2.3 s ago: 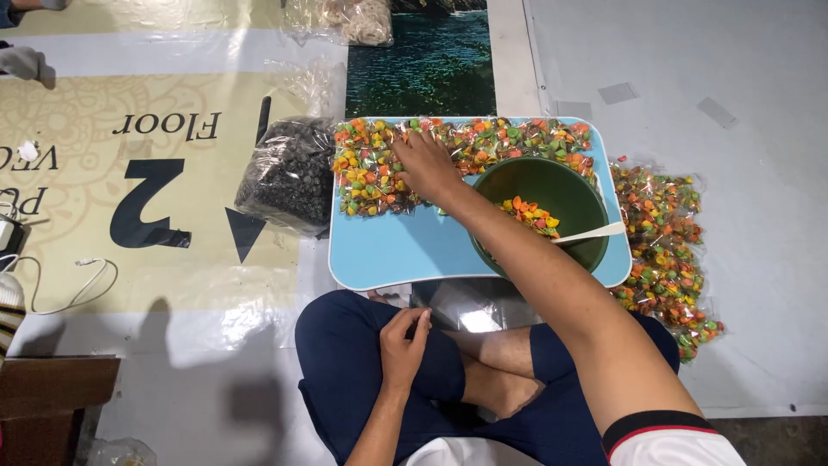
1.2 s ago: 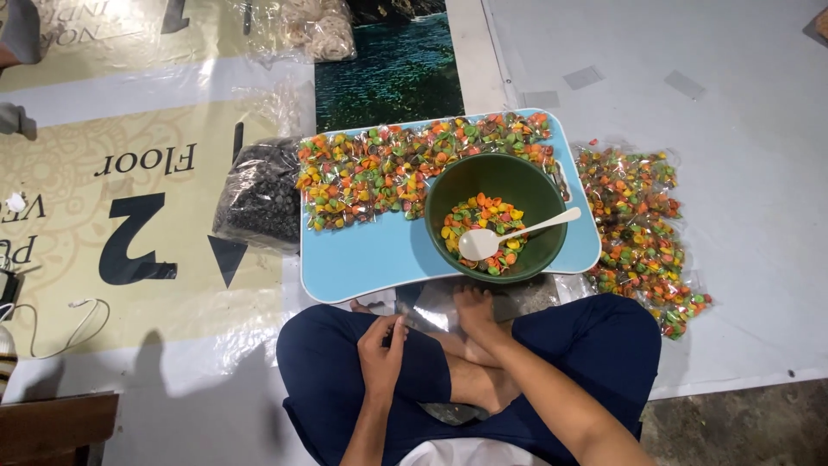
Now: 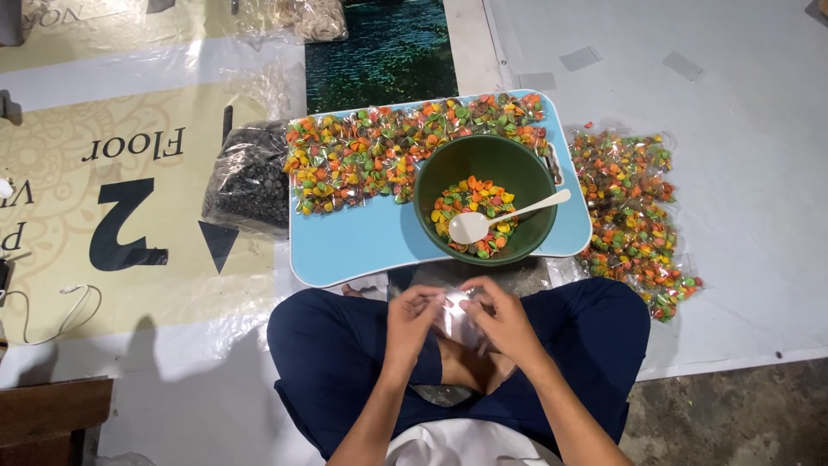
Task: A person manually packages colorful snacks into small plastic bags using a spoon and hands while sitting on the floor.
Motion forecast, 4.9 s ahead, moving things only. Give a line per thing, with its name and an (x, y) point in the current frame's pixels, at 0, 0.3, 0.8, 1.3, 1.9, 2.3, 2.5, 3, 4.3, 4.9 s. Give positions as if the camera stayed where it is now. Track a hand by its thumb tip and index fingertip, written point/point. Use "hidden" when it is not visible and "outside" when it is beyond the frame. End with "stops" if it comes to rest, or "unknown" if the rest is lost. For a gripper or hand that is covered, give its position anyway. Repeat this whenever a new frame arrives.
white plastic spoon: (505, 217) (505, 217) (505, 217) (505, 217) (505, 217) (505, 217) (505, 217) (505, 217) (523, 200) (536, 206)
small clear plastic snack bag: (455, 313) (447, 313) (457, 309) (454, 304) (452, 310) (453, 317) (454, 315) (449, 311) (433, 301) (432, 300)
left hand: (441, 300)/(445, 291) (436, 302)/(423, 293) (443, 305)/(439, 301) (441, 300)/(437, 300) (443, 313)/(442, 305) (444, 318)/(444, 311) (432, 314)/(440, 306) (427, 306)/(430, 305) (402, 300)/(407, 301) (402, 301)/(406, 298)
right hand: (463, 307)/(460, 290) (466, 314)/(461, 303) (474, 299)/(476, 282) (476, 300)/(470, 300) (467, 308)/(468, 304) (465, 315)/(460, 313) (471, 308)/(468, 305) (480, 298)/(465, 299) (574, 182)/(564, 186) (583, 170)/(570, 183)

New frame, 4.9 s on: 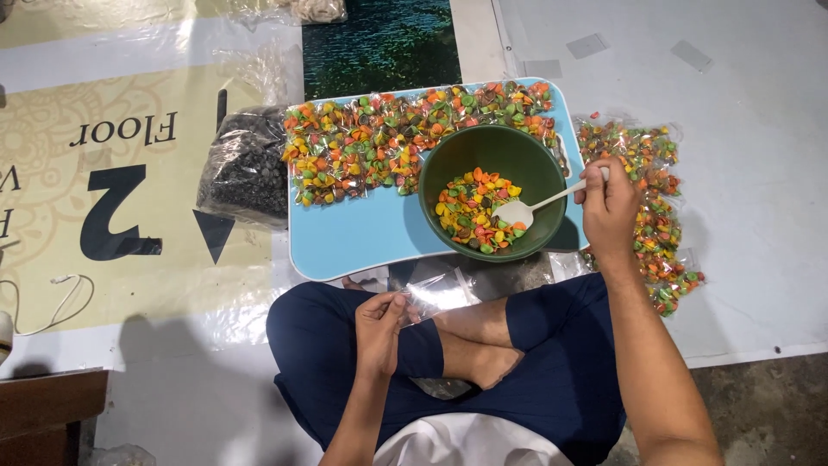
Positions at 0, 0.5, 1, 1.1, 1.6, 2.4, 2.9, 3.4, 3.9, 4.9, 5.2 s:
white plastic spoon: (546, 202) (543, 201) (548, 192) (544, 190) (516, 190) (526, 187) (519, 192) (538, 182) (545, 200) (532, 211) (530, 216)
small clear plastic snack bag: (435, 295) (439, 283) (451, 259) (453, 255) (444, 245) (446, 244) (445, 247) (443, 243) (428, 255) stops
left hand: (403, 295)/(408, 293) (406, 285)/(410, 278) (421, 260)/(424, 254) (425, 257)/(428, 250) (426, 257)/(425, 244) (425, 258)/(426, 245) (424, 258)/(425, 242) (417, 255)/(420, 248) (398, 258)/(410, 241) (406, 263)/(407, 241) (406, 262)/(408, 242)
right hand: (596, 165)/(581, 178) (608, 165)/(593, 175) (620, 145)/(605, 154) (612, 141)/(597, 153) (572, 142)/(556, 156) (592, 141)/(572, 155) (586, 149)/(570, 158) (610, 151)/(594, 157) (594, 173)/(582, 182) (585, 176)/(570, 187) (581, 175)/(567, 190)

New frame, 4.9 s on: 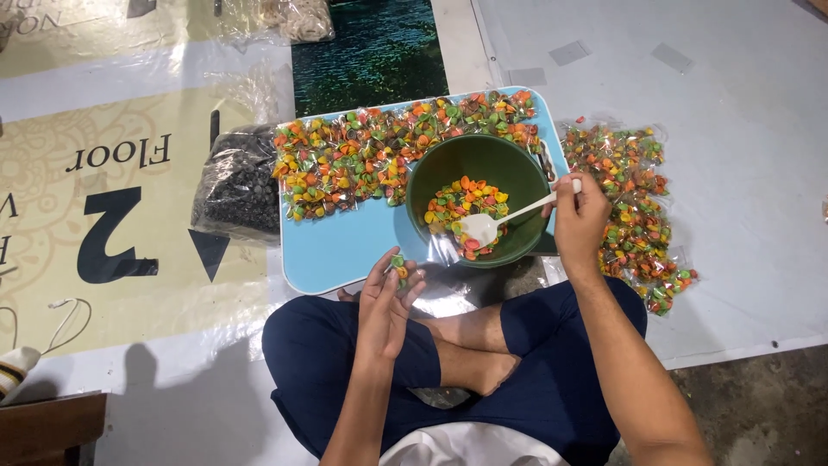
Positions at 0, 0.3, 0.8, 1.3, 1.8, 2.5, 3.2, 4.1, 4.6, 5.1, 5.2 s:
white plastic spoon: (515, 215) (513, 220) (531, 204) (525, 206) (508, 221) (537, 207) (537, 214) (524, 205) (535, 200) (516, 206) (513, 207)
small clear plastic snack bag: (419, 259) (420, 259) (426, 261) (435, 259) (435, 258) (424, 259) (436, 266) stops
left hand: (395, 272)/(396, 250) (395, 271)/(396, 250) (405, 270)/(400, 251) (419, 273)/(412, 251) (418, 273)/(412, 249) (399, 273)/(401, 251) (414, 280)/(414, 257) stops
right hand: (565, 178)/(551, 189) (561, 178)/(547, 193) (592, 169)/(581, 174) (588, 155)/(572, 167) (575, 195)/(559, 203) (580, 183)/(572, 191) (596, 178)/(581, 191) (594, 148)/(577, 165) (611, 147)/(594, 160) (581, 162)/(562, 180) (577, 167)/(557, 183)

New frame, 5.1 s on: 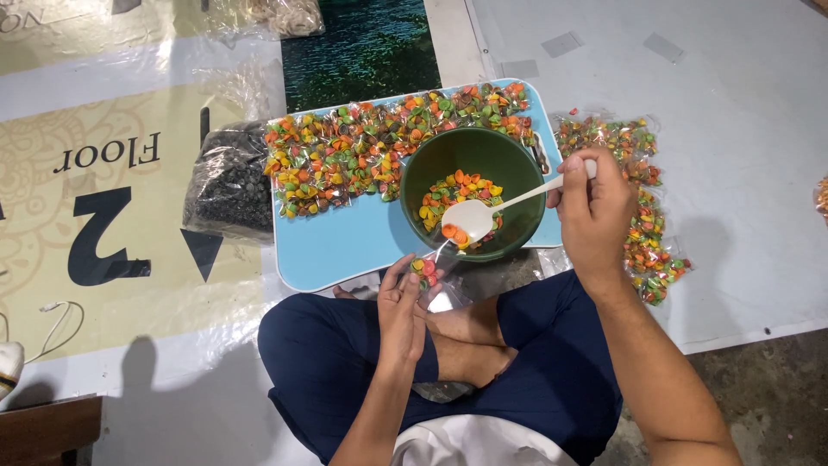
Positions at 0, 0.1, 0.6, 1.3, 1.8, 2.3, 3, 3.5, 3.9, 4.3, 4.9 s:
white plastic spoon: (512, 202) (510, 202) (507, 208) (526, 208) (515, 217) (532, 203) (529, 195) (511, 216) (501, 220) (518, 206) (496, 213)
left hand: (415, 274)/(412, 255) (415, 274)/(412, 256) (414, 272)/(411, 253) (402, 268)/(401, 253) (392, 270)/(399, 252) (405, 273)/(406, 254) (411, 273)/(408, 252) (404, 270)/(404, 249) (402, 272)/(402, 253) (403, 274)/(403, 255) (412, 273)/(406, 252)
right hand: (578, 156)/(559, 175) (574, 162)/(554, 178) (571, 164)/(554, 177) (577, 185)/(563, 195) (570, 186)/(555, 197) (601, 168)/(589, 174) (599, 177)/(582, 182) (562, 193)/(549, 204) (554, 194)/(540, 203) (580, 181)/(570, 187) (557, 185)/(543, 200)

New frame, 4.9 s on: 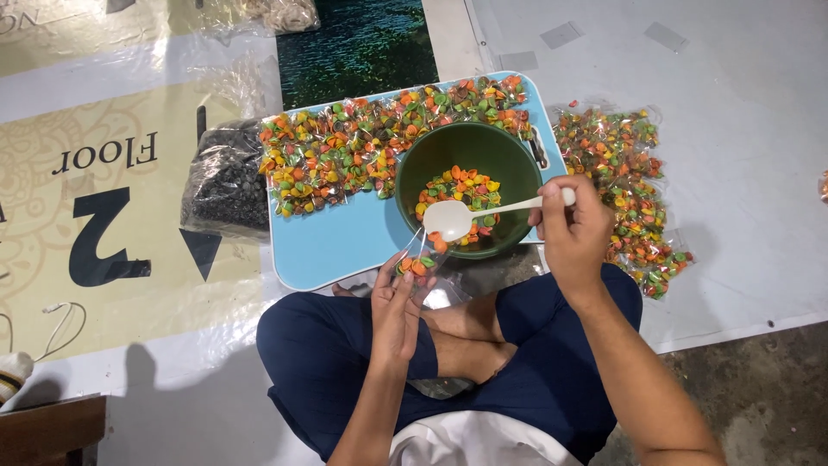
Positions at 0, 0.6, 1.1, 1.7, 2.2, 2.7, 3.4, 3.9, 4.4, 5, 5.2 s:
white plastic spoon: (493, 211) (525, 198) (501, 206) (501, 206) (501, 206) (501, 206) (501, 206) (501, 206) (499, 197) (484, 213) (484, 213)
small clear plastic snack bag: (423, 256) (420, 259) (418, 259) (451, 282) (450, 293) (443, 289) (447, 290) (445, 288) (432, 284) (425, 284) (424, 283)
left hand: (410, 272)/(404, 251) (396, 270)/(401, 249) (396, 270)/(403, 246) (438, 287)/(439, 261) (436, 280)/(435, 272) (433, 280)/(428, 257) (440, 294)/(436, 273) (425, 289)/(426, 274) (413, 289)/(410, 272) (405, 289)/(404, 273) (403, 289)/(401, 271)
right hand: (554, 182)/(539, 197) (596, 184)/(582, 189) (560, 210)/(580, 191) (467, 281)/(464, 280) (464, 284)/(459, 281) (462, 289)/(456, 285) (480, 276)/(477, 279) (505, 262)/(494, 266) (553, 190)/(545, 192) (529, 191)/(518, 195) (535, 195)/(523, 198)

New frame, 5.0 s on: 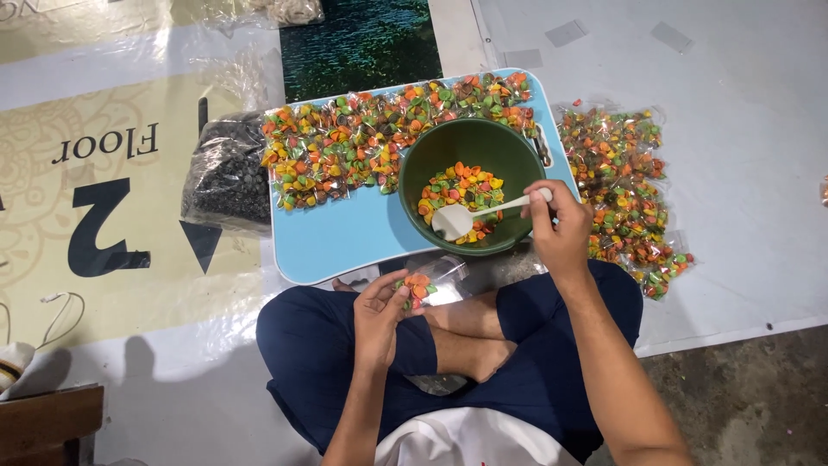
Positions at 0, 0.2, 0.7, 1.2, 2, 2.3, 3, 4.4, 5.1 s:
white plastic spoon: (489, 211) (489, 212) (513, 203) (504, 231) (522, 205) (514, 214) (529, 199) (500, 208) (500, 208)
small clear plastic snack bag: (428, 282) (428, 281) (426, 277) (428, 270) (417, 270) (416, 270) (417, 271) (434, 279) (446, 302)
left hand: (408, 287)/(407, 271) (407, 287)/(405, 269) (407, 280)/(404, 261) (409, 274)/(408, 258) (398, 275)/(397, 259) (397, 275)/(396, 259) (397, 276)/(398, 260) (417, 274)/(421, 272) (434, 288)/(437, 283)
right hand: (535, 189)/(524, 194) (541, 194)/(529, 197) (576, 186)/(568, 182) (564, 216)/(550, 219) (569, 197)/(555, 197) (564, 192)/(551, 197) (594, 179)/(584, 177) (515, 269)/(509, 264) (456, 291)/(456, 289)

